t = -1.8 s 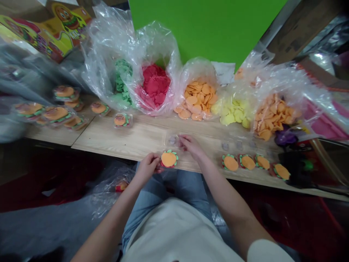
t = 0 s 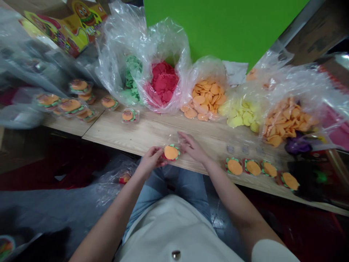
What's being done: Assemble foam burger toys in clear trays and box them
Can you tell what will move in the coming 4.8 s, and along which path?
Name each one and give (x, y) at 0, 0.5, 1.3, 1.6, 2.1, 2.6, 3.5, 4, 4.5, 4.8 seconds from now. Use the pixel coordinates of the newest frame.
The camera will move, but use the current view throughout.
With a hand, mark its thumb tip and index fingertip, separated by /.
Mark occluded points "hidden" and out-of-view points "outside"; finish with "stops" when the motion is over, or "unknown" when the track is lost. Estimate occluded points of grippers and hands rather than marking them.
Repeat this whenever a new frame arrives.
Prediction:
foam burger in clear tray: (171, 152) (173, 160) (174, 211) (178, 195) (180, 229) (174, 232) (172, 222) (171, 230) (168, 235) (172, 217)
left hand: (166, 149)/(164, 151) (166, 156)/(166, 157) (167, 198)/(165, 202) (167, 192)/(165, 190) (172, 211)/(173, 212) (177, 221)/(178, 219) (169, 211)/(172, 213) (171, 222)/(177, 223) (173, 221)/(173, 227) (163, 203)/(164, 199)
right hand: (182, 145)/(178, 133) (186, 156)/(183, 148) (182, 197)/(185, 205) (191, 188)/(192, 194) (193, 220)/(195, 224) (184, 222)/(189, 226) (183, 225)/(185, 226) (176, 229)/(177, 226) (173, 228)/(176, 228) (185, 213)/(186, 218)

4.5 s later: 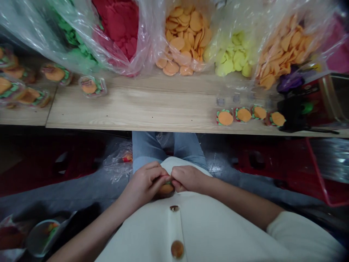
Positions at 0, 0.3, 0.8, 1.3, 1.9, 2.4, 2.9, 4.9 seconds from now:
foam burger in clear tray: (166, 188) (166, 174) (174, 183) (185, 149) (201, 119) (172, 108) (180, 109) (73, 71)
left hand: (168, 177)/(169, 181) (155, 166)/(156, 163) (175, 171)/(176, 173) (175, 142)/(174, 145) (208, 114)/(208, 109) (181, 98)/(187, 98) (188, 101)/(192, 97) (132, 100)/(130, 98)
right hand: (171, 182)/(173, 181) (179, 169)/(180, 172) (179, 175)/(183, 178) (199, 141)/(199, 149) (301, 126)/(297, 124) (316, 119)/(314, 121) (290, 128)/(285, 130) (229, 89)/(226, 84)

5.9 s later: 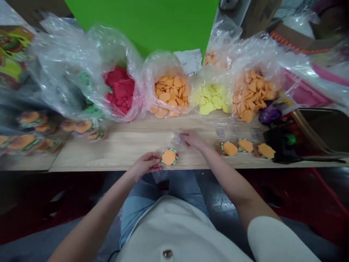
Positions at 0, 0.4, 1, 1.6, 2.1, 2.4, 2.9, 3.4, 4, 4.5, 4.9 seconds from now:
foam burger in clear tray: (169, 157) (165, 157) (162, 196) (157, 215) (153, 202) (156, 181) (163, 177) (164, 214) (167, 219) (167, 223) (175, 194)
left hand: (162, 161)/(159, 158) (158, 159)/(156, 158) (150, 189)/(150, 191) (151, 215)/(151, 208) (152, 201)/(152, 190) (151, 178)/(150, 171) (149, 174)/(155, 167) (154, 210)/(155, 203) (161, 210)/(165, 208) (165, 213)/(167, 214) (163, 184)/(163, 185)
right hand: (182, 135)/(181, 133) (169, 176)/(166, 155) (168, 183)/(170, 187) (162, 208)/(165, 208) (162, 200)/(164, 203) (163, 182)/(164, 186) (167, 189)/(167, 191) (164, 203)/(169, 206) (171, 213)/(173, 216) (171, 217)/(173, 220) (184, 186)/(185, 194)

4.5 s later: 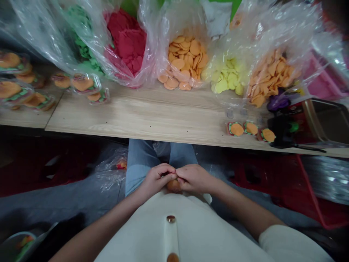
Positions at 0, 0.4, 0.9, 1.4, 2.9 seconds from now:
foam burger in clear tray: (174, 185) (184, 162) (205, 137) (206, 120) (187, 123)
left hand: (176, 176)/(177, 176) (176, 150)/(175, 152) (204, 137)/(198, 132) (205, 122)/(202, 119) (188, 126)/(184, 115)
right hand: (180, 180)/(181, 182) (195, 155)/(194, 163) (210, 145)/(206, 148) (311, 139)/(303, 140) (195, 138)/(207, 124)

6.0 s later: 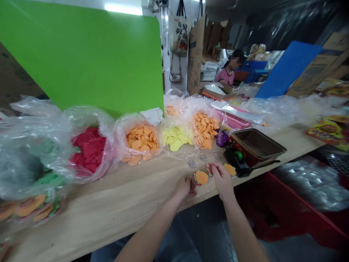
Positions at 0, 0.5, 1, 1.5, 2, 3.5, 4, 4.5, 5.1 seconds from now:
foam burger in clear tray: (201, 178) (162, 195) (148, 198) (144, 197) (146, 195) outside outside outside (129, 250)
left hand: (191, 177)/(194, 181) (159, 184)/(157, 190) (139, 208)/(138, 199) (141, 203)/(138, 194) (134, 201)/(136, 199) outside outside outside/(123, 259) (123, 256)/(119, 235)
right hand: (212, 165)/(209, 164) (184, 173)/(183, 174) (162, 200)/(157, 191) (158, 211)/(150, 199) (153, 171)/(153, 173) outside outside (121, 259)/outside (137, 233)/(140, 241)

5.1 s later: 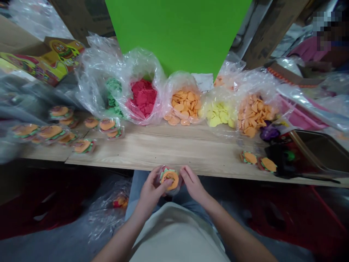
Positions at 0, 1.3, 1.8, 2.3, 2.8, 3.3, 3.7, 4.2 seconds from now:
foam burger in clear tray: (170, 179) (173, 222) (168, 207) (173, 203) (173, 219) (175, 227) (169, 185) (193, 157)
left hand: (171, 180)/(164, 167) (167, 205)/(168, 207) (161, 200)/(163, 200) (162, 200)/(165, 195) (169, 208)/(170, 203) (174, 211)/(177, 212) (171, 195)/(168, 176) (194, 159)/(189, 150)
right hand: (181, 172)/(180, 178) (178, 203)/(182, 209) (178, 205)/(181, 206) (183, 201)/(185, 209) (177, 209)/(181, 210) (180, 220)/(184, 222) (182, 183)/(182, 188) unknown

